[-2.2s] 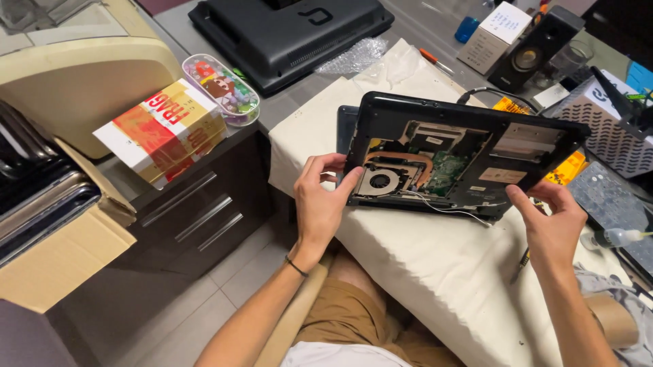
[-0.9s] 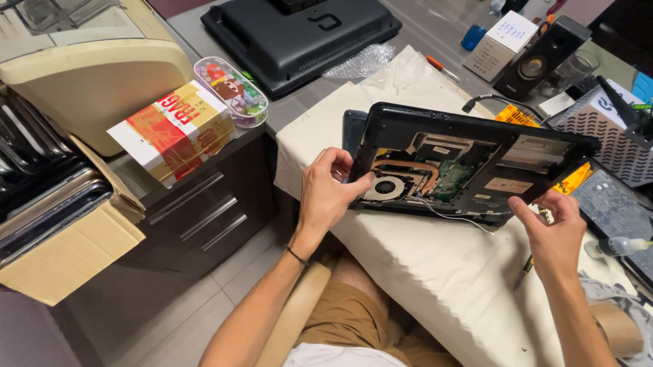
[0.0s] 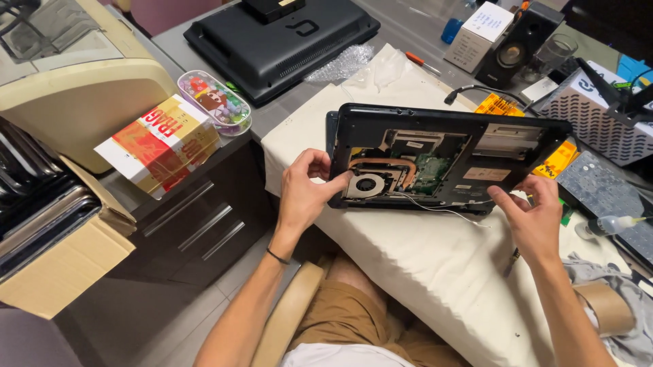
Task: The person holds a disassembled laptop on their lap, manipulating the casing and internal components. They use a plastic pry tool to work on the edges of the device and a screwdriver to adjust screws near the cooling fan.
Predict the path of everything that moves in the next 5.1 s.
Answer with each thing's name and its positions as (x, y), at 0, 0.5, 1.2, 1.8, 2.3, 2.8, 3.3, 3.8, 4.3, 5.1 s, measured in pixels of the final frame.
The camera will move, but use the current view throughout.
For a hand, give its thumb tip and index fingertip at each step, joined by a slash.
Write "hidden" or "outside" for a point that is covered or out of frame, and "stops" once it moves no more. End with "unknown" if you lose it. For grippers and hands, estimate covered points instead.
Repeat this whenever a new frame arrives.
black disassembled laptop: (446, 160) (443, 161) (445, 157) (464, 166) (499, 162) (515, 167) (515, 168) (517, 168) (517, 168) (510, 173)
left hand: (349, 174)/(329, 171) (351, 174)/(331, 170) (350, 173)/(333, 168) (393, 212)/(371, 204) (444, 255)/(449, 246) (466, 220)/(494, 192) (467, 219)/(498, 198) (464, 218)/(496, 199) (469, 219)/(498, 202) (467, 220)/(499, 196)
right hand: (495, 189)/(514, 190) (495, 187)/(512, 189) (504, 178)/(529, 176) (414, 216)/(441, 188) (441, 254)/(462, 235) (444, 251)/(464, 238) (446, 249)/(467, 238) (447, 249)/(469, 239) (448, 252)/(468, 238) (447, 261)/(467, 244)

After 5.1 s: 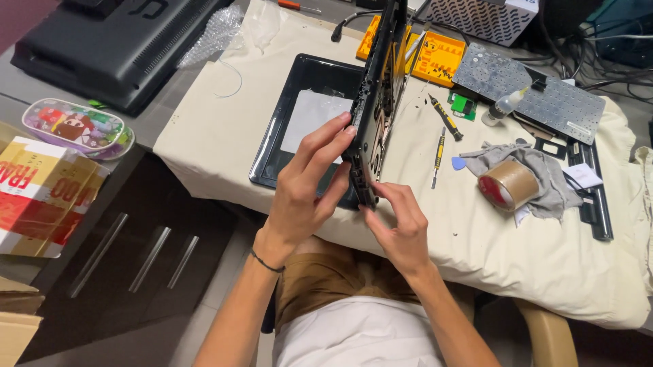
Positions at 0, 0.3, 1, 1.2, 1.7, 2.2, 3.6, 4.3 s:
left hand: (350, 162)/(357, 128) (349, 190)/(338, 151) (358, 200)/(358, 178) (356, 200)/(356, 176) (352, 198)/(350, 181) (350, 200)/(349, 186) stops
right hand: (365, 204)/(375, 181) (365, 206)/(374, 185) (365, 207)/(373, 191) (364, 208)/(373, 191) (374, 212)/(377, 196) (360, 216)/(374, 196) (354, 204)/(377, 190) (353, 203)/(371, 189)

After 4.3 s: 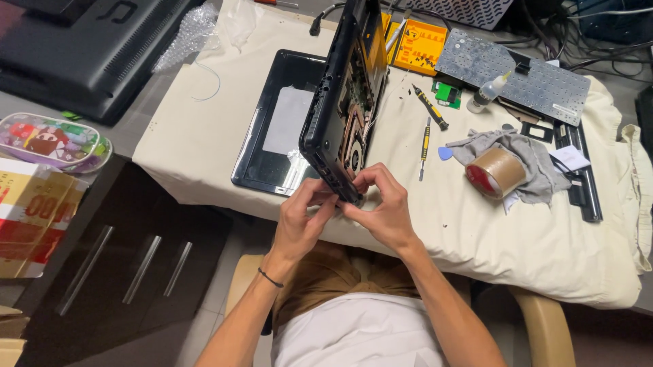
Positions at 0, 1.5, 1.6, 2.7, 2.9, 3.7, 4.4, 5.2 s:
blue plastic pry pick: (445, 153) (431, 164) (433, 165) (335, 211) (335, 211) (340, 210) (343, 211) (347, 211)
left hand: (335, 198)/(336, 187) (327, 206)/(325, 191) (330, 217)/(328, 202) (330, 221)/(331, 218) (330, 220)/(332, 218) (341, 215)/(337, 216) (342, 213)/(339, 222) (343, 214)/(343, 213)
right hand: (338, 201)/(355, 186) (430, 170)/(435, 165) (429, 171)/(433, 156) (339, 217)/(335, 216) (338, 215)/(333, 215) (341, 216)/(334, 214) (362, 210)/(357, 181) (369, 208)/(362, 190)

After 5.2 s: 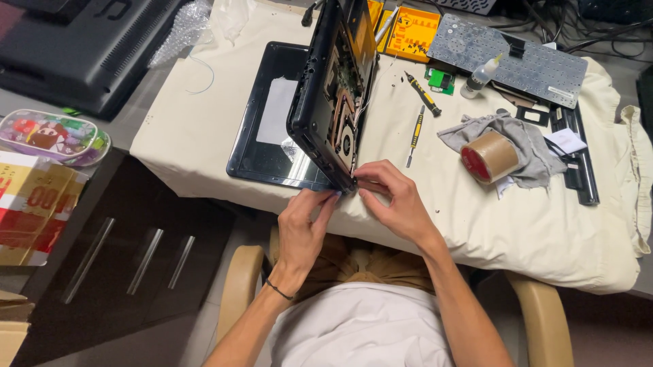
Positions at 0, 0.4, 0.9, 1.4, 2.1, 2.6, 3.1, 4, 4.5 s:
right hand: (360, 192)/(353, 174) (360, 194)/(355, 174) (356, 197)/(352, 173) (353, 198)/(350, 173) (344, 194)/(352, 175) (363, 179)/(356, 177) (362, 182)/(356, 174) (347, 192)/(351, 174) (345, 193)/(351, 177)

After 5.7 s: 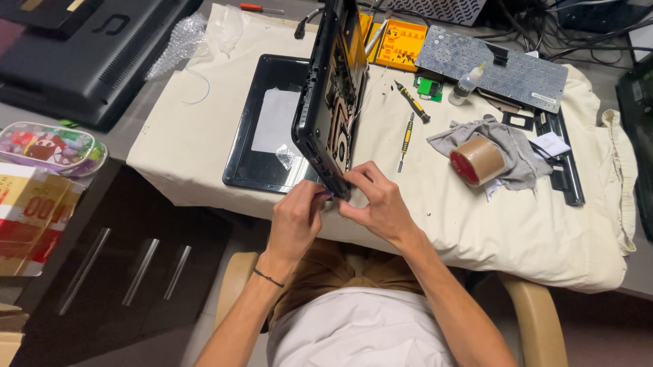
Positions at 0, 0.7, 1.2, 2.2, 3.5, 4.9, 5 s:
black disassembled laptop: (333, 96) (333, 96) (331, 96) (328, 97) (327, 117) (312, 119) (311, 119)
left hand: (326, 194)/(326, 196) (326, 194)/(325, 197) (324, 195)/(324, 198) (342, 195)/(323, 194) (244, 187)/(224, 179) (197, 192)/(230, 175) (199, 191)/(229, 174)
right hand: (338, 199)/(344, 183) (336, 199)/(344, 185) (338, 199)/(345, 183) (389, 160)/(399, 150) (405, 99)/(420, 122) (388, 90)/(397, 112) (389, 90)/(400, 111)

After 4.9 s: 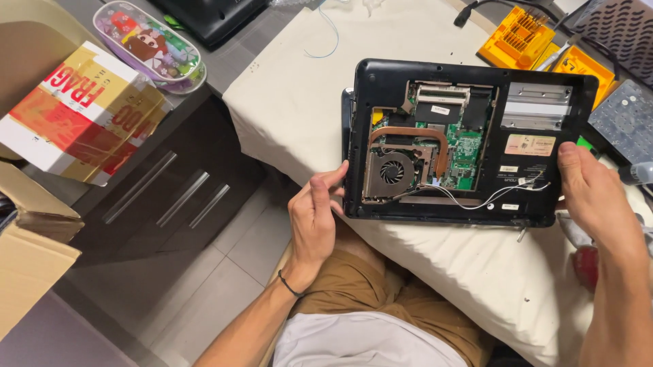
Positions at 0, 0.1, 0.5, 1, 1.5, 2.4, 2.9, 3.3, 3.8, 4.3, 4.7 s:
left hand: (317, 181)/(347, 167) (319, 180)/(347, 166) (321, 178)/(345, 164) (347, 182)/(345, 159) (343, 180)/(344, 158) (358, 195)/(343, 170) (364, 186)/(346, 170) (364, 186)/(347, 168) (321, 172)/(344, 166) (322, 176)/(342, 166) (337, 176)/(347, 164)
right hand: (566, 143)/(550, 167) (567, 143)/(552, 166) (563, 144)/(555, 175) (553, 176)/(573, 157) (440, 193)/(443, 181) (432, 185)/(438, 178) (432, 185)/(440, 178) (431, 188)/(439, 177) (408, 206)/(410, 196) (386, 195)/(386, 193) (391, 217)/(395, 214)

